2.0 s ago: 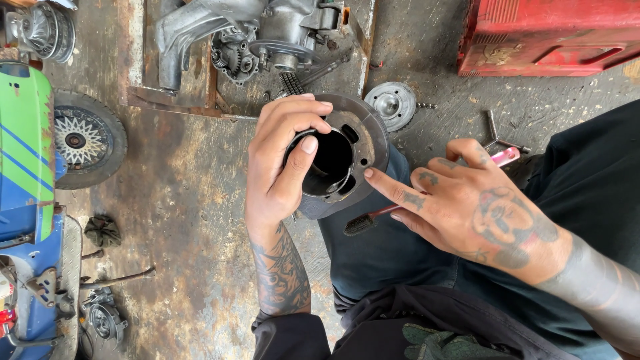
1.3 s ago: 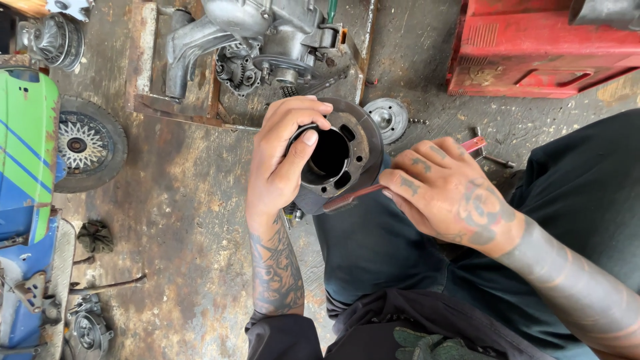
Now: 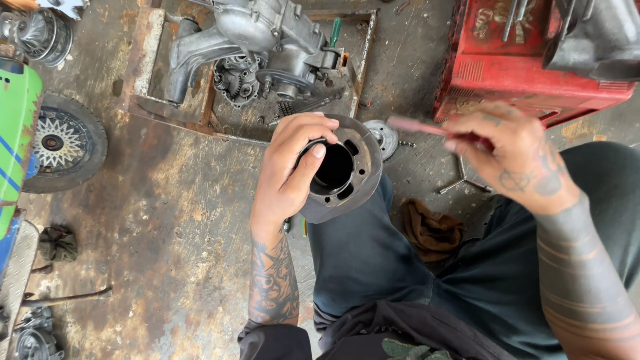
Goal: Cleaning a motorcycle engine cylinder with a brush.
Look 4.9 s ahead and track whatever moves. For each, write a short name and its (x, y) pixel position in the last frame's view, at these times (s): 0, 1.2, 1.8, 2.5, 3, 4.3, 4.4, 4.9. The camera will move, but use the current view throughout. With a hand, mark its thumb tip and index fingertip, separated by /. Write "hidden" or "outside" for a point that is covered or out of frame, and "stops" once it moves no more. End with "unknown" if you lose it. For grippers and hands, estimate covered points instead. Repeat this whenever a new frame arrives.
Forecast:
dark metal engine cylinder: (335, 168) (320, 170) (297, 198) (295, 194) (326, 183) (326, 173) (329, 175) (344, 174)
red-handled toothbrush: (460, 136) (439, 151) (375, 124) (365, 116) (413, 142) (426, 190) (427, 204) (429, 234)
left hand: (325, 152)/(333, 145) (287, 155)/(303, 115) (239, 182)/(261, 110) (249, 174)/(255, 107) (318, 165)/(297, 107) (309, 154)/(301, 106) (312, 154)/(309, 111) (324, 147)/(331, 129)
right hand: (452, 146)/(447, 126) (429, 162)/(423, 143) (376, 135)/(362, 122) (372, 129)/(349, 120) (411, 153)/(400, 132) (428, 205)/(425, 179) (427, 217)/(423, 193) (425, 245)/(423, 224)

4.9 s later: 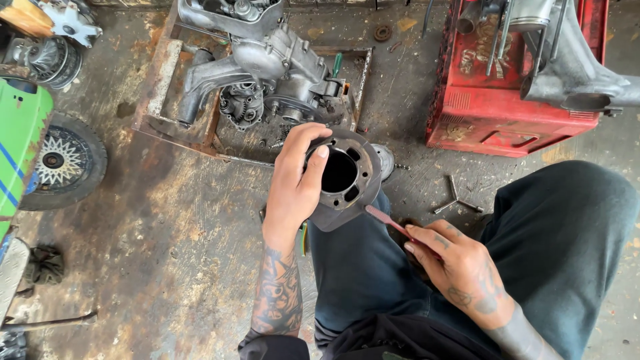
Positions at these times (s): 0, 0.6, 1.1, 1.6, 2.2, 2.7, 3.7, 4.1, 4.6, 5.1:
dark metal engine cylinder: (339, 177) (350, 169) (350, 179) (362, 177) (360, 179) (357, 178) (359, 170) (361, 170) (358, 168) (353, 167)
red-handled toothbrush: (413, 238) (419, 224) (423, 228) (405, 217) (405, 226) (422, 242) (416, 238) (412, 237) stops
left hand: (323, 152)/(329, 137) (328, 144)/(317, 122) (335, 169)/(338, 102) (351, 167)/(358, 124) (352, 169)/(359, 137) (347, 166)/(358, 137) (344, 161)/(358, 127) (343, 162)/(359, 127) (338, 159)/(354, 123) (329, 156)/(350, 120)
right hand: (410, 248)/(408, 228) (413, 230)/(409, 218) (413, 232)/(411, 218) (395, 213)/(381, 209) (401, 230)/(386, 219) (418, 246)/(409, 232) (412, 240)/(412, 227) (407, 236)/(406, 228) stops

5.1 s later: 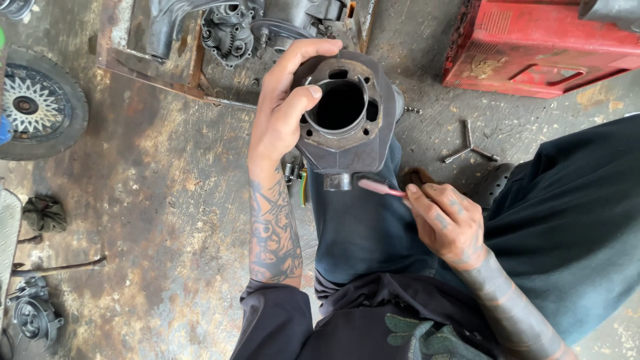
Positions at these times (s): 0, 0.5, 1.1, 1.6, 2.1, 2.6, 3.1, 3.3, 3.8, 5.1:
red-handled toothbrush: (414, 198) (407, 190) (413, 193) (414, 196) (399, 198) (411, 201) (393, 197) (411, 195) (414, 197) (432, 197)
left hand: (312, 102)/(337, 51) (316, 98)/(342, 48) (322, 100)/(343, 52) (316, 100)/(340, 51) (319, 100)/(341, 52) (321, 98)/(341, 50) (317, 101)/(340, 51) (319, 99)/(339, 50) (325, 101)/(340, 56) (327, 104)/(341, 60)
right hand: (407, 194)/(411, 187) (402, 185)/(402, 181) (402, 189)/(407, 181) (404, 194)/(409, 184) (390, 195)/(394, 185) (404, 198)/(407, 188) (383, 194)/(388, 185) (403, 192)/(407, 185) (405, 193)/(409, 185) (426, 195)/(429, 186)

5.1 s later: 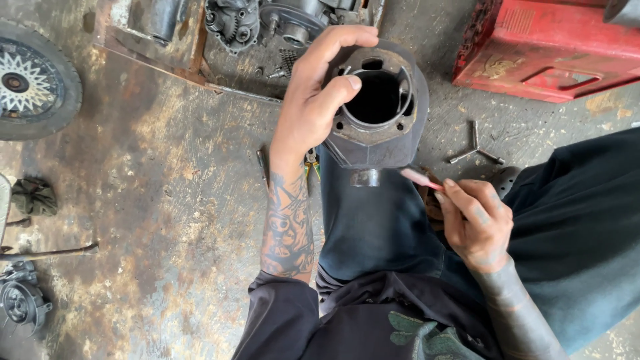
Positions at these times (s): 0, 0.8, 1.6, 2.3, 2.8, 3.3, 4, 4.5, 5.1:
red-handled toothbrush: (450, 193) (404, 188) (428, 193) (429, 193) (424, 193) (424, 191) (426, 194) stops
left hand: (356, 90)/(374, 44) (340, 84)/(365, 38) (356, 88)/(379, 43) stops
right hand: (442, 190)/(448, 182) (394, 186)/(396, 175) (418, 190)/(423, 181) (420, 191)/(426, 182) (417, 189)/(422, 181) (416, 188)/(422, 180) (416, 189)/(423, 180) (416, 190)/(423, 181) (417, 195)/(425, 184)

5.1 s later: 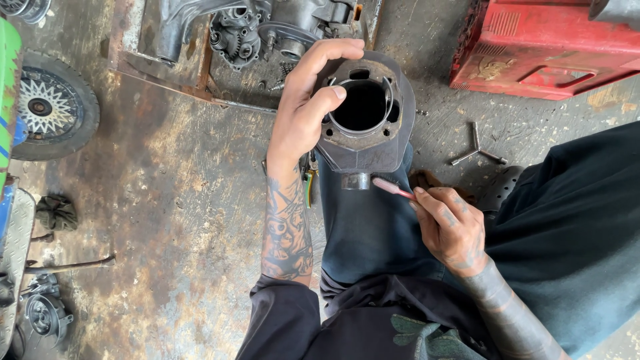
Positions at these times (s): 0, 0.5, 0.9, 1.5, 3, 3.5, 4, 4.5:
dark metal engine cylinder: (362, 114) (365, 115) (365, 115) (368, 117) (367, 122) (367, 120) (380, 116) (374, 118)
red-handled toothbrush: (423, 200) (406, 190) (419, 197) (428, 199) (488, 182) (434, 180) (489, 173) (479, 178)
left hand: (340, 100)/(359, 59) (344, 103)/(361, 60) (345, 104)/(363, 60) (350, 102)/(364, 63) (352, 106)/(361, 66) (348, 106)/(359, 67) (369, 101)/(379, 60) (361, 102)/(370, 61)
right hand: (413, 199)/(419, 189) (395, 188)/(401, 178) (411, 195)/(416, 186) (422, 198)/(424, 188) (458, 187)/(443, 171) (410, 191)/(393, 170) (454, 179)/(444, 165) (450, 180)/(435, 168)

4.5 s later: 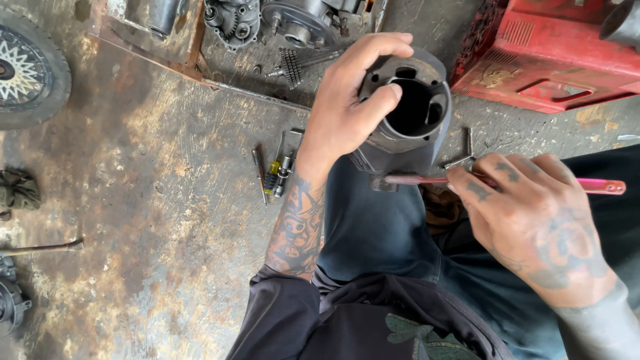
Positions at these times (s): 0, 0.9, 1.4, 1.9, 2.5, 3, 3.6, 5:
red-handled toothbrush: (504, 183) (465, 180) (484, 182) (449, 182) (500, 187) (446, 185) (482, 193) (481, 159)
left hand: (391, 97)/(406, 54) (396, 100)/(412, 62) (384, 99)/(402, 60) (378, 103)/(398, 62) (389, 104)/(410, 63) (379, 96)/(401, 52) (413, 84)/(429, 48) (388, 96)/(404, 61)
right hand: (471, 183)/(459, 170) (436, 193)/(422, 172) (456, 187)/(437, 165) (423, 193)/(412, 174) (466, 188)/(454, 172) (426, 187)/(413, 169) (460, 191)/(460, 181) (469, 160)/(464, 154)

